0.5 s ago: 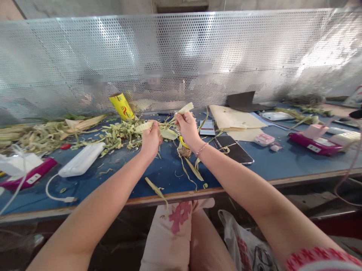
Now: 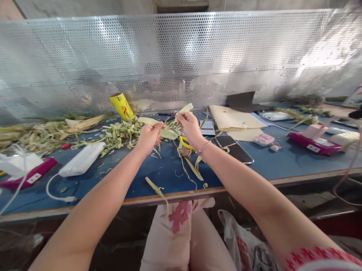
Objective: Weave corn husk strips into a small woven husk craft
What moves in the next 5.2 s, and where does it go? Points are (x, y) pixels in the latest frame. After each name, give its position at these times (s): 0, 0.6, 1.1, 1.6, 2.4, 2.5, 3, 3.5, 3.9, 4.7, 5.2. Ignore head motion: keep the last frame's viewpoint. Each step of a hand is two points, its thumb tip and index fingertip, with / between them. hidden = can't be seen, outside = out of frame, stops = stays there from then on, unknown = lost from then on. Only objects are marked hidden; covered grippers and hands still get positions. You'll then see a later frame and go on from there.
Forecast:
left hand: (165, 121)/(161, 129) (170, 126)/(167, 134) (165, 126)/(163, 130) (167, 128)/(166, 127) (166, 128)/(165, 129) (165, 129)/(165, 128) (167, 128)/(164, 130) (171, 130)/(166, 129) (164, 122)/(164, 128) (159, 120)/(157, 128) (164, 121)/(161, 128)
right hand: (177, 113)/(180, 120) (172, 121)/(175, 123) (170, 129)/(172, 134) (172, 128)/(172, 133) (170, 130)/(168, 134) (170, 130)/(168, 134) (168, 128)/(169, 134) (168, 127)/(168, 128) (167, 123)/(170, 128) (172, 136)/(164, 128) (165, 128)/(165, 127)

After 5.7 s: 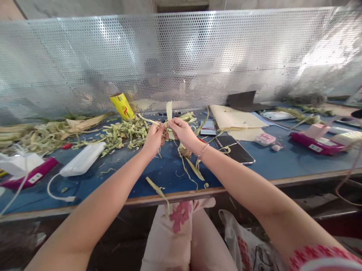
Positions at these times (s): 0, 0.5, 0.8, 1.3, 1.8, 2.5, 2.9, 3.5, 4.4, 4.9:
left hand: (165, 121)/(164, 128) (166, 121)/(163, 128) (167, 121)/(163, 128) (164, 121)/(162, 127) (165, 126)/(163, 127) (170, 130)/(164, 128) (169, 129)/(169, 124) (168, 126)/(171, 130) (166, 126)/(161, 130) (161, 126)/(159, 128)
right hand: (168, 122)/(171, 129) (169, 120)/(171, 126) (169, 119)/(172, 125) (167, 123)/(171, 127) (172, 123)/(176, 125) (174, 121)/(178, 123) (172, 125)/(177, 127) (170, 125)/(176, 128) (175, 134)/(167, 115) (176, 132)/(160, 122)

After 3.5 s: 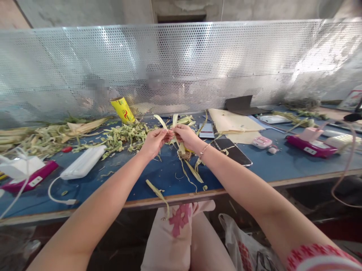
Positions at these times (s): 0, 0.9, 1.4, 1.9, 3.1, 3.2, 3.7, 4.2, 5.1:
left hand: (168, 130)/(171, 134) (166, 130)/(161, 133) (161, 129)/(160, 131) (165, 133)/(162, 135) (169, 132)/(166, 135) (169, 132)/(166, 135) (169, 135)/(167, 137) (170, 136)/(167, 139) (171, 137)/(168, 143)
right hand: (170, 129)/(175, 132) (174, 137)/(167, 119) (176, 135)/(161, 126) (168, 135)/(165, 137) (169, 129)/(169, 132) (169, 129)/(168, 131) (169, 131)/(174, 135) (167, 133)/(171, 134) (174, 126)/(174, 122)

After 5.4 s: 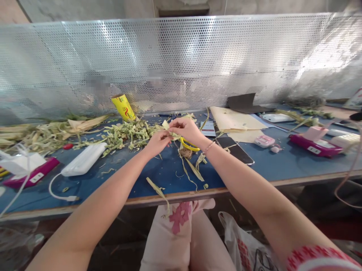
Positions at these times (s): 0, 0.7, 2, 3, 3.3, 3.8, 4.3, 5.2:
left hand: (172, 137)/(171, 142) (167, 127)/(169, 136) (165, 128)/(165, 131) (166, 128)/(164, 130) (167, 128)/(165, 129) (168, 130)/(166, 128) (167, 128)/(164, 129) (163, 126)/(160, 131)
right hand: (169, 130)/(170, 129) (168, 131)/(171, 131) (167, 125)/(170, 132) (170, 126)/(172, 129) (171, 129)/(170, 126) (174, 130)/(170, 129) (174, 121)/(174, 122) (169, 126)/(169, 128)

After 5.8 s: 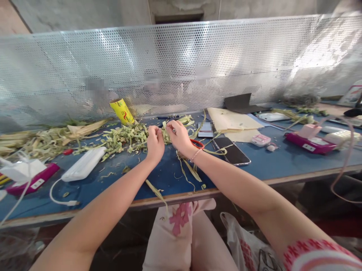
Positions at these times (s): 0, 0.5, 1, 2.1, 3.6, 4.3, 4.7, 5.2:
left hand: (164, 128)/(159, 132) (162, 128)/(158, 130) (161, 128)/(158, 129) (163, 127)/(158, 130) (154, 123)/(155, 132) (159, 126)/(157, 134) (163, 130)/(162, 133) (165, 132)/(164, 133)
right hand: (168, 127)/(167, 130) (173, 123)/(171, 125) (178, 120)/(176, 122) (171, 125)/(172, 132) (166, 127)/(169, 134) (166, 131)/(169, 137) (168, 132)/(168, 136) (170, 132)/(169, 134)

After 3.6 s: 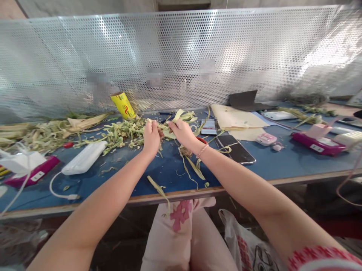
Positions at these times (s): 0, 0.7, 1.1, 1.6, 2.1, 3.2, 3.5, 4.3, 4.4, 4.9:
left hand: (156, 118)/(156, 127) (161, 121)/(159, 129) (165, 126)/(164, 129) (167, 127)/(166, 129) (166, 124)/(164, 129) (162, 120)/(158, 128) (161, 120)/(158, 128) (172, 133)/(174, 122) (172, 130)/(173, 122) (172, 130)/(172, 129)
right hand: (168, 122)/(171, 130) (169, 126)/(171, 133) (170, 128)/(170, 132) (172, 128)/(172, 130) (170, 122)/(171, 126) (169, 120)/(171, 123) (170, 119)/(172, 122) (174, 126)/(177, 125) (174, 125)/(177, 125) (172, 123)/(176, 124)

